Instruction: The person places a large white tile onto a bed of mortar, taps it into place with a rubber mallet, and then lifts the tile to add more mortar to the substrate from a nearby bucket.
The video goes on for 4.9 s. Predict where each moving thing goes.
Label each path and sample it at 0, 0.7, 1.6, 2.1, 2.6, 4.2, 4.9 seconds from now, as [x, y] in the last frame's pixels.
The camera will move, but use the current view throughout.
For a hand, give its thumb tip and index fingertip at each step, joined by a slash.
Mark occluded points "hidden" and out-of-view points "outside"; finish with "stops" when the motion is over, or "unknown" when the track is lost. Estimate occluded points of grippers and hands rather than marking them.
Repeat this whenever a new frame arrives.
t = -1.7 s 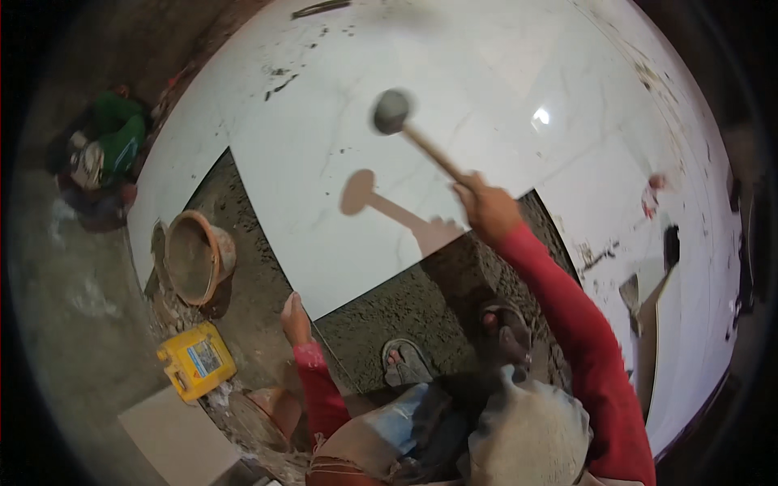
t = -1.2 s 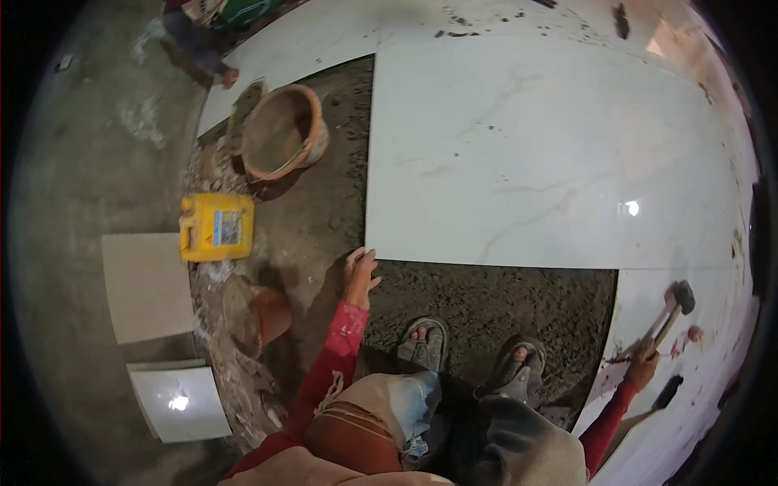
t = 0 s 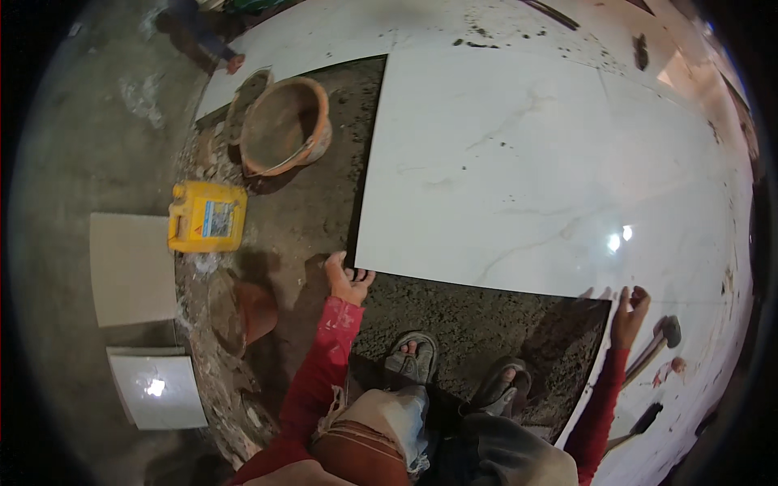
large white marbled tile: [489, 173] [491, 173] [252, 329] [229, 361] [252, 360] [273, 361] [273, 361]
long white tile strip: [644, 459] [644, 459] [644, 459] [644, 459] [644, 459] hidden [532, 80]
left hand: [340, 251]/[341, 256] [364, 199]/[367, 217] [282, 444]/[277, 438] [363, 377]/[358, 369] [365, 373]/[355, 365] unknown
right hand: [625, 288]/[634, 286] [631, 215]/[623, 238] [401, 195]/[398, 172] [234, 316]/[253, 308] [255, 304]/[271, 295] unknown

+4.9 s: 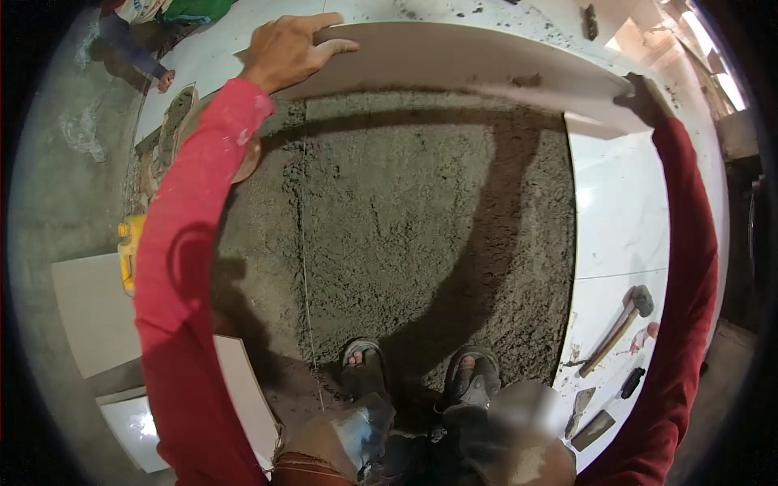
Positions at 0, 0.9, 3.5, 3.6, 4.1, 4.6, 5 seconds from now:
long white tile strip: [468, 61] [476, 63] [537, 57] [542, 63] [485, 110] [479, 251] [478, 131]
left hand: [349, 43]/[335, 18] [390, 37]/[375, 21] [367, 30]/[339, 20] [363, 39]/[335, 28] [351, 118]/[331, 101] [348, 268]/[341, 257] [333, 148]/[328, 131]
right hand: [620, 95]/[624, 79] [603, 77]/[614, 69] [589, 57]/[597, 49] [593, 64]/[601, 58] [620, 143]/[627, 126] [627, 272]/[623, 258] [627, 168]/[633, 160]

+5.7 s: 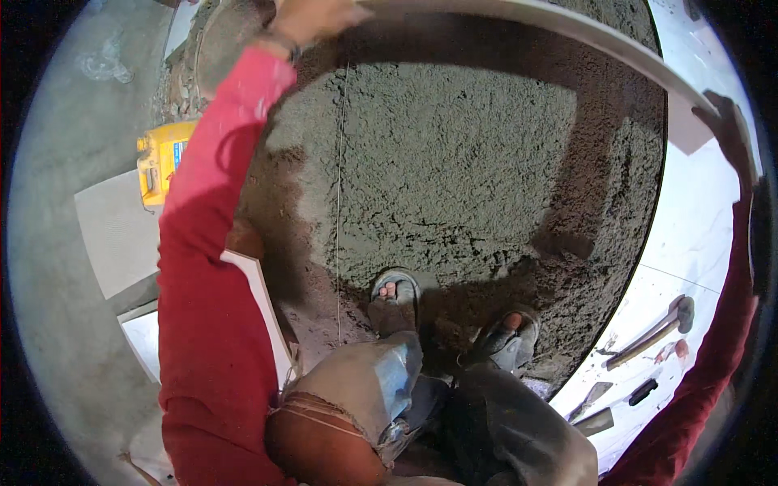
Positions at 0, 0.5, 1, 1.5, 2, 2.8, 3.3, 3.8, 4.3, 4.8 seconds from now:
long white tile strip: [553, 22] outside [550, 15] [520, 245] [558, 19] [512, 284] [560, 224] [528, 257] [505, 250] [557, 52]
left hand: [370, 12]/outside outside [378, 10]/outside [367, 227]/[352, 209] outside [351, 260]/[354, 241] [368, 195]/[374, 179] [337, 246]/[349, 233] [357, 240]/[364, 221] [371, 26]/[362, 12]
right hand: [700, 107]/[707, 98] [699, 78]/[706, 75] [699, 100]/[705, 85] [671, 295]/[675, 281] [698, 89]/[703, 80] [670, 322]/[669, 302] [684, 276]/[684, 259] [677, 321]/[674, 295] [677, 307]/[672, 280] [713, 165]/[722, 152]

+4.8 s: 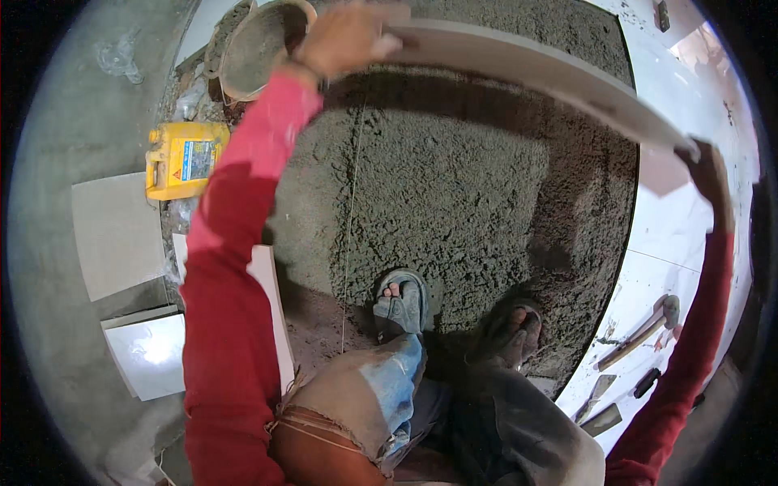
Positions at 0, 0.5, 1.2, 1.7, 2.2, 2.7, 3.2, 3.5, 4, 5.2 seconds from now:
long white tile strip: [541, 67] [547, 46] [527, 89] [517, 92] [536, 104] [561, 37] [535, 85] [546, 15] [530, 72] [543, 61]
left hand: [398, 40]/[390, 29] [427, 26]/[402, 7] [409, 59]/[387, 41] [401, 70]/[384, 51] [411, 70]/[399, 47] outside [414, 59]/[406, 39] outside [407, 57]/[395, 41] [395, 46]/[392, 32]
right hand: [683, 151]/[690, 139] [676, 113]/[683, 104] [684, 143]/[690, 126] [680, 146]/[683, 134] [679, 157]/[683, 152] [670, 78]/[683, 74] [682, 119]/[689, 113] [670, 78]/[672, 64] [680, 120]/[683, 109] [675, 126]/[677, 117]

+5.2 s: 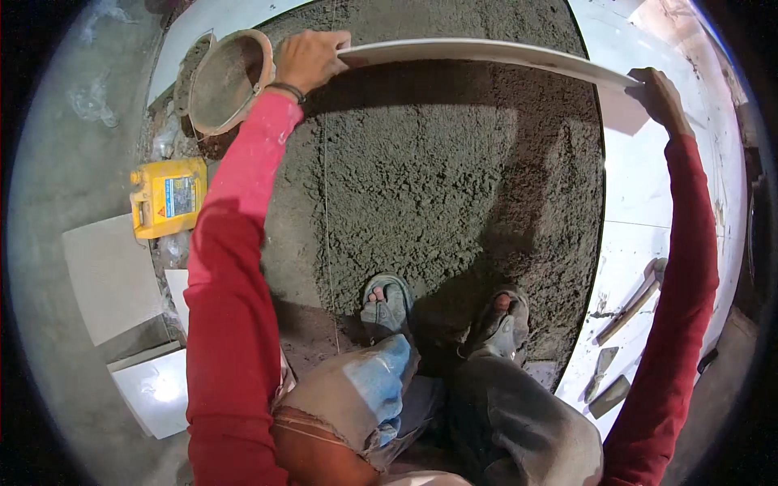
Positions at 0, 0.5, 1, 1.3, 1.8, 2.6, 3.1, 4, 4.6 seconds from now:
long white tile strip: [486, 52] [485, 19] outside [490, 7] [489, 140] [527, 178] [529, 178] [515, 51] [142, 176]
left hand: [344, 64]/[338, 51] [347, 25]/[343, 6] outside [355, 14]/[343, 1] [345, 152]/[338, 142] [314, 251]/[305, 244] [387, 273]/[376, 264] [409, 235]/[395, 228] [151, 256]/[165, 245]
right hand: [634, 89]/[635, 81] [636, 67]/[638, 54] [603, 8]/[612, 3] [623, 43]/[625, 29] [640, 170]/[636, 160] [702, 222]/[723, 209] [638, 106]/[625, 94] [555, 114]/[542, 115] [436, 251]/[456, 219]

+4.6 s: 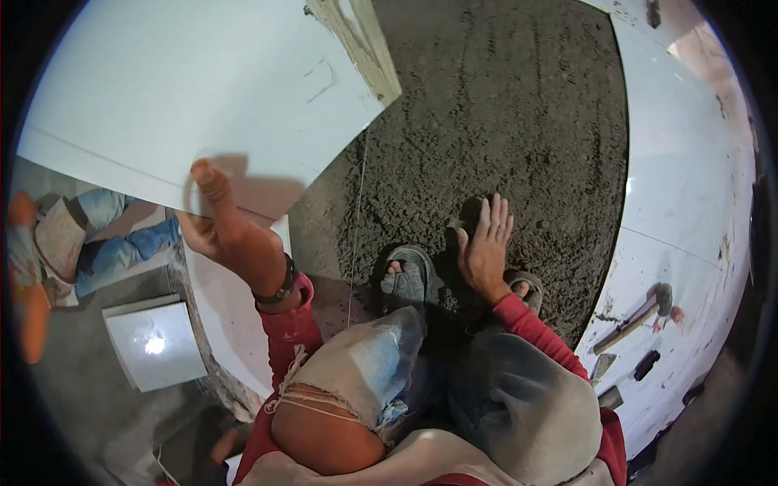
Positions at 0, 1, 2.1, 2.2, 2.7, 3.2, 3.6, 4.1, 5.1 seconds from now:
large white marbled tile: [231, 316] [231, 316] [231, 316] [231, 316] [231, 316] [231, 316] [231, 316] [231, 316] [240, 289]
long white tile strip: [207, 91] [176, 149] [494, 48] [594, 104] [650, 386] hidden hidden hidden hidden
left hand: [201, 169]/[210, 168] [173, 252]/[176, 243] [374, 179]/[379, 160] [475, 206]/[472, 197] [580, 416]/[599, 376] [521, 355]/[537, 315] [366, 443]/[397, 389] [257, 384]/[252, 384] [250, 335]/[253, 329]
right hand: [464, 228]/[488, 200] [388, 196]/[394, 160] [604, 276]/[620, 264] [630, 305]/[636, 283] [603, 427]/[603, 417] [585, 398]/[574, 393] [588, 272]/[591, 277] [550, 181]/[557, 178] [319, 184]/[351, 185]

